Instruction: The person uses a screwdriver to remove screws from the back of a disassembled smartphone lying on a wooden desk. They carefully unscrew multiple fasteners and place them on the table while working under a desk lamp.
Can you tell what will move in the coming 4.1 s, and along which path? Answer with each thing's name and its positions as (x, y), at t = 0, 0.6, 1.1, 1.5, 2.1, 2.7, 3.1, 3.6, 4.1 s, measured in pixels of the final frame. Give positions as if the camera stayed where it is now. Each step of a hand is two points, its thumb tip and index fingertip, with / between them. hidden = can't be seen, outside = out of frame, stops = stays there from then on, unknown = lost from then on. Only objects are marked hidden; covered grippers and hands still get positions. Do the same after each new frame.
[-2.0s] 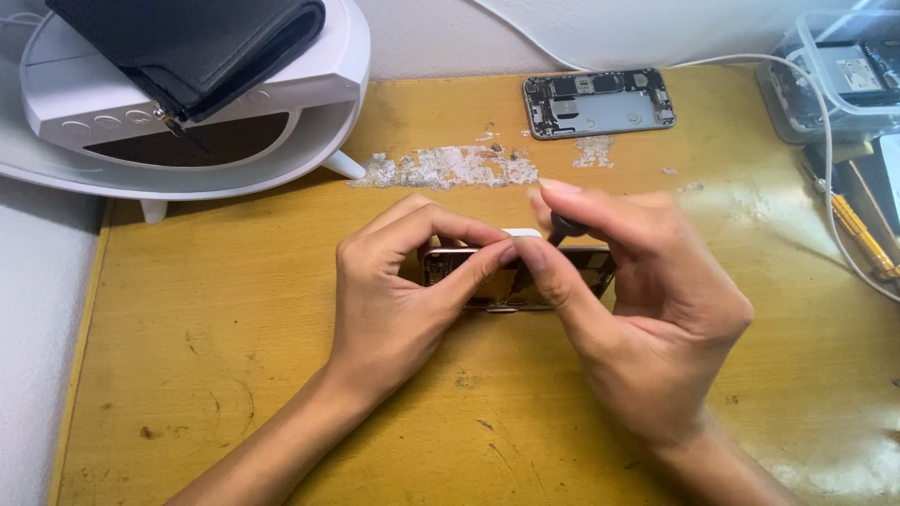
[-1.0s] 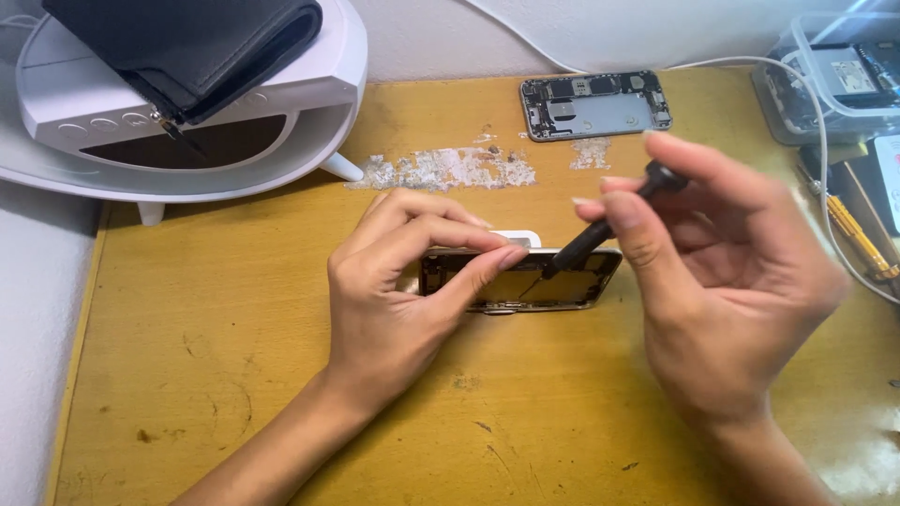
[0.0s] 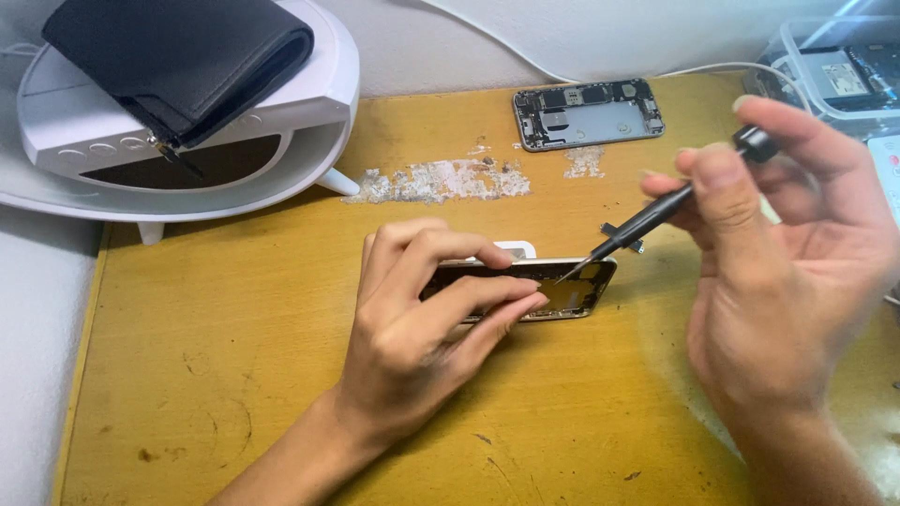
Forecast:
black precision screwdriver: (658, 212) (754, 172) (748, 180) (745, 183) (739, 195) (756, 169) (500, 195) (515, 217) (535, 220)
gold-edged phone housing with white support: (515, 291) (509, 287) (509, 287) (509, 287) (509, 287) (503, 251) stops
left hand: (538, 295)/(528, 286) (669, 330)/(676, 345) (667, 313)/(651, 326) (681, 316)/(653, 310) (602, 354)/(590, 351) (506, 270)/(507, 215) (487, 289)/(450, 177) (466, 283)/(440, 179) (493, 276)/(466, 207)
right hand: (708, 148)/(752, 106) (811, 109)/(832, 89) (800, 114)/(816, 89) (789, 118)/(800, 96) (771, 126)/(773, 105) (863, 65)/(888, 28) (488, 135)/(499, 99) (500, 172)/(515, 148) (513, 171)/(525, 150)

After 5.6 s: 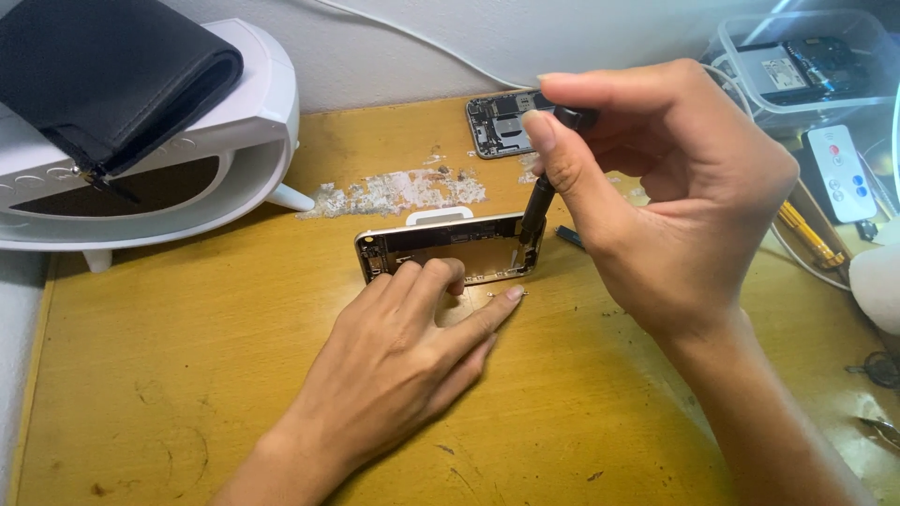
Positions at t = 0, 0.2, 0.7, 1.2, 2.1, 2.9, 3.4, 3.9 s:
black precision screwdriver: (541, 197) (554, 192) (726, 135) (753, 152) (731, 159) (748, 152) (749, 152) (806, 134)
tiny metal bracket: (522, 294) (511, 292) (630, 419) hidden hidden hidden hidden hidden
left hand: (486, 340)/(513, 292) (484, 334)/(502, 297) (623, 459)/(634, 412) (667, 409)/(621, 411) (647, 414)/(607, 409) (607, 393)/(601, 429) (601, 399)/(600, 427) (564, 291)/(602, 280)
right hand: (539, 108)/(556, 85) (553, 104)/(571, 79) outside (810, 40)/(836, 27) (771, 49)/(799, 44) (790, 40)/(820, 38) (792, 43)/(821, 37) (880, 16)/outside

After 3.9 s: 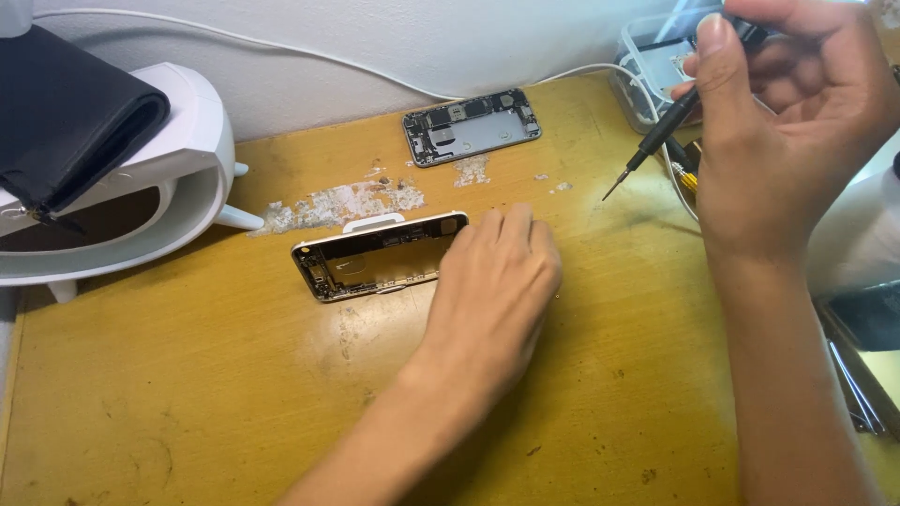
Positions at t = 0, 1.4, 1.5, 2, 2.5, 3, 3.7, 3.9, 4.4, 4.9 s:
black precision screwdriver: (671, 119) (332, 232) (329, 236) (348, 234) (350, 238) (350, 241) (349, 242) (336, 243) (331, 239) (318, 241)
left hand: (499, 280)/(530, 267) (325, 258)/(304, 234) (322, 264)/(316, 255) (321, 269)/(312, 254) (318, 258)/(319, 260) (325, 265)/(323, 272) (332, 270)/(327, 276) (333, 269)/(328, 273) stops
right hand: (708, 15)/(738, 15) (301, 170)/(304, 144) (303, 179)/(308, 151) (329, 187)/(338, 156) (333, 188)/(342, 160) (333, 190)/(343, 162) (327, 182)/(337, 163) (310, 191)/(313, 165) (322, 191)/(302, 164) (319, 208)/(286, 171)

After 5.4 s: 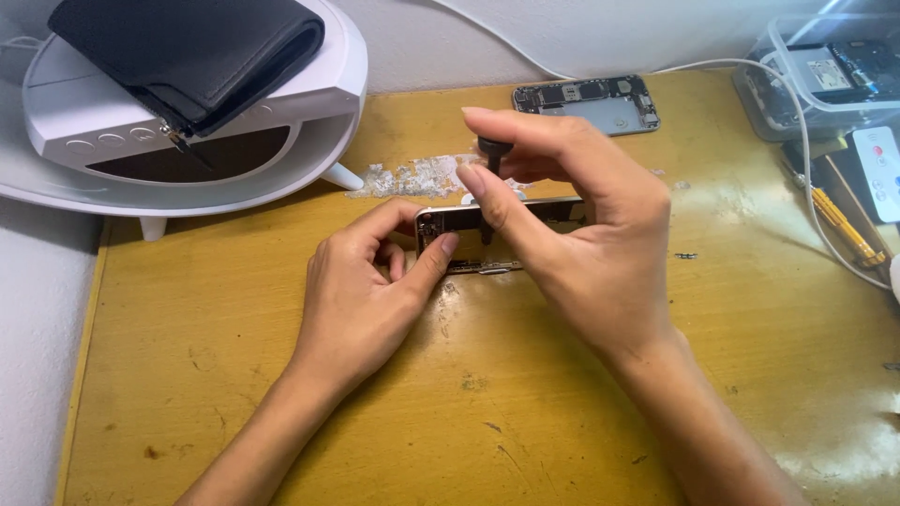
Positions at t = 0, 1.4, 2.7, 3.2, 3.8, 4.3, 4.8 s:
black precision screwdriver: (489, 207) (553, 174) (493, 213) (490, 213) (489, 213) (488, 213) (471, 210)
left hand: (451, 240)/(443, 243) (491, 310)/(482, 319) (416, 218)/(388, 208) (429, 230)/(420, 242) stops
right hand: (470, 173)/(475, 116) (571, 103)/(606, 61) (495, 173)/(521, 137) (494, 171)/(523, 134) (491, 173)/(521, 134) (490, 172)/(516, 136) (455, 160)/(476, 124)

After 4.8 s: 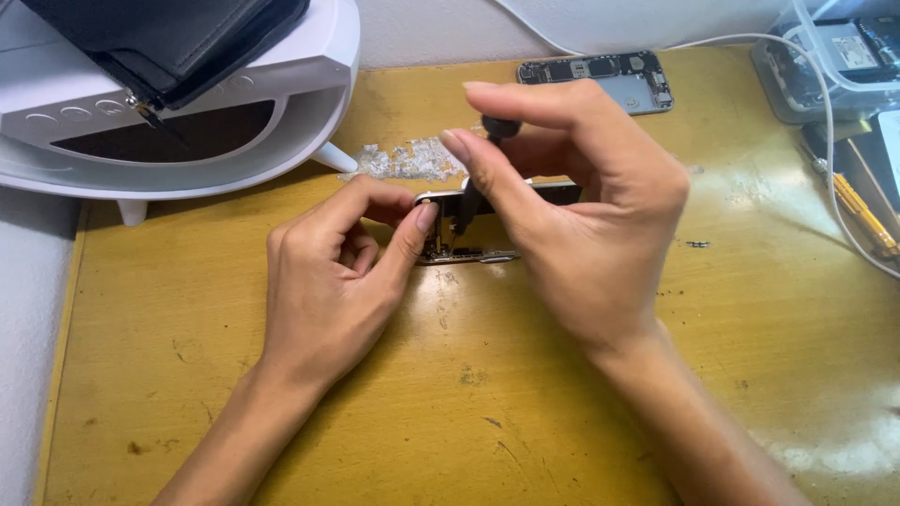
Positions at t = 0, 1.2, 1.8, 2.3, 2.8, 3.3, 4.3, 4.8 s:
black precision screwdriver: (472, 194) (456, 194) (466, 191) (466, 196) (513, 177) (544, 162) (740, 124) hidden
left hand: (430, 212)/(417, 231) (430, 213)/(421, 231) (430, 213)/(414, 231) (432, 215)/(419, 230) (428, 223)/(405, 179) (471, 262)/(453, 280) (502, 360)/(482, 344) (437, 220)/(387, 212)
right hand: (455, 137)/(479, 97) (436, 160)/(436, 112) (475, 154)/(464, 90) (451, 158)/(448, 103) (520, 115)/(559, 58) (556, 94)/(597, 48) outside (621, 219)/(644, 222)

